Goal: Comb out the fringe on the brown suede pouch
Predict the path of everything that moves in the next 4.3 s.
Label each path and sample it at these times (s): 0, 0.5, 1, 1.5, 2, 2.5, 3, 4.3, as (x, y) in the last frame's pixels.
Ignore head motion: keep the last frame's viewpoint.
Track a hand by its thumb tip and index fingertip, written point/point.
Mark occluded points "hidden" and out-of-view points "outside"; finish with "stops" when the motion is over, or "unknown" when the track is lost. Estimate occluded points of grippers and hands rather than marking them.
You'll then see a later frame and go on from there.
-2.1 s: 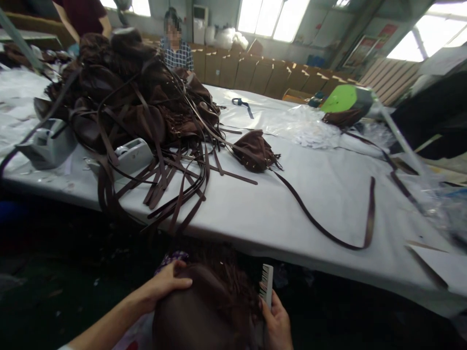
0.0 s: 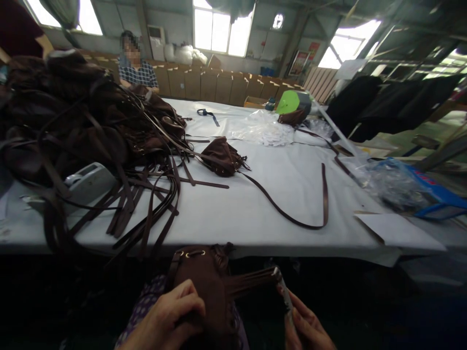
brown suede fringed pouch: (206, 292) (207, 289) (205, 299) (194, 318) (199, 309) (205, 302) (181, 296) (196, 320)
white plastic comb: (285, 296) (278, 291) (270, 286) (226, 303) (248, 293) (279, 272) (208, 274) (240, 280)
left hand: (193, 319)/(197, 319) (203, 317)/(210, 319) (198, 306)/(204, 304) (204, 283)/(211, 264) (210, 287)/(217, 276) (190, 299)/(188, 285) (197, 317)/(198, 318) (198, 318)/(208, 276)

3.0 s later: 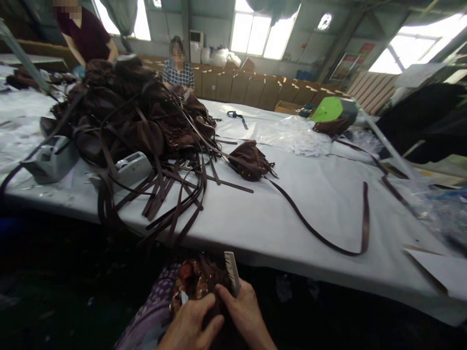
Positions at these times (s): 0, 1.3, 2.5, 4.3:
brown suede fringed pouch: (206, 290) (219, 317) (224, 322) (203, 286)
white plastic comb: (233, 275) (268, 291) (229, 298) (215, 285)
left hand: (220, 314)/(220, 316) (220, 316)/(230, 277) (225, 299)/(226, 289) (203, 297)/(206, 289)
right hand: (218, 283)/(218, 279) (262, 297)/(259, 305) (248, 331)/(234, 287) (229, 317)/(216, 284)

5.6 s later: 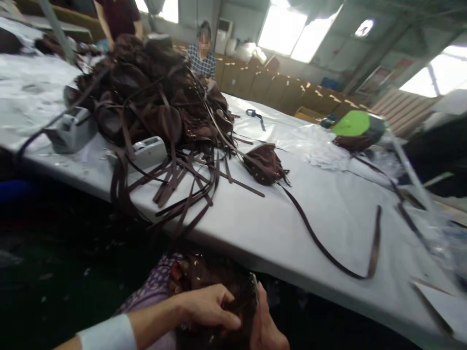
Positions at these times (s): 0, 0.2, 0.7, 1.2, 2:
brown suede fringed pouch: (219, 294) (229, 300) (234, 310) (236, 304) (229, 305)
white plastic comb: (255, 294) (266, 305) (247, 303) (328, 321) (250, 295)
left hand: (239, 321)/(239, 329) (247, 312)/(245, 335) (246, 315)/(241, 333) (245, 330)/(243, 347) (240, 331)/(237, 344)
right hand: (254, 322)/(259, 293) (259, 324)/(261, 296) (263, 339)/(257, 299) (321, 331)/(323, 308) (268, 331)/(256, 289)

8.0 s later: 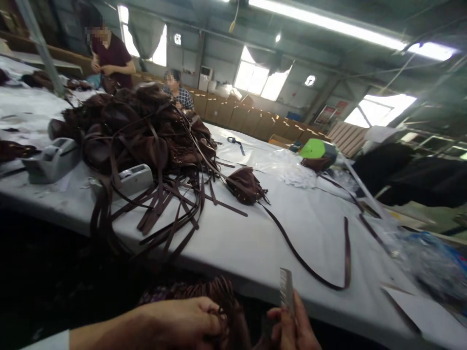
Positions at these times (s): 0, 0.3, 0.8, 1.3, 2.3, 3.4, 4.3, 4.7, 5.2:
brown suede fringed pouch: (223, 316) outside (226, 328) (228, 337) (224, 339) (204, 336) outside outside outside
white plastic comb: (287, 297) (292, 319) (236, 303) (269, 298) (289, 307) (237, 317) (287, 328) (282, 331) outside
left hand: (234, 313)/(223, 330) (248, 329)/(236, 344) (250, 318)/(248, 318) outside (257, 334)/(260, 333) (243, 279)/(245, 286) (248, 348)/(246, 345) outside (251, 346)/outside
right hand: (281, 303)/(284, 287) (290, 335)/(286, 312) (250, 329)/(241, 299) (284, 335)/(279, 301) (297, 335)/(284, 301) (229, 331)/(228, 341) (284, 328)/(281, 322) outside/(298, 331) outside

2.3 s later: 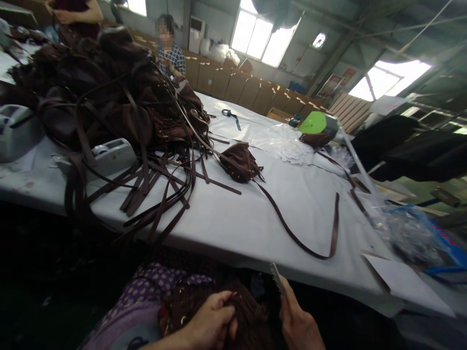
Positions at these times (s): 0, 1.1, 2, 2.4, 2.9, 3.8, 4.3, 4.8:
brown suede fringed pouch: (212, 316) (183, 328) (223, 333) (256, 342) (247, 329) (247, 337) (245, 334) (239, 332)
white plastic comb: (278, 281) (224, 299) (275, 299) (270, 306) (329, 332) (294, 335) (273, 295) (249, 331)
left hand: (244, 312)/(248, 308) (231, 266)/(233, 272) (235, 325)/(234, 320) (261, 325)/(248, 324) (239, 321)/(231, 334) (246, 328)/(233, 347) (240, 327)/(231, 343) (242, 340)/(233, 340)
right hand: (284, 306)/(274, 276) (215, 314)/(214, 322) (272, 300)/(269, 293) outside/(286, 307) outside/(322, 321) (304, 328)/(296, 307) (301, 345)/(285, 300) outside/(250, 316)

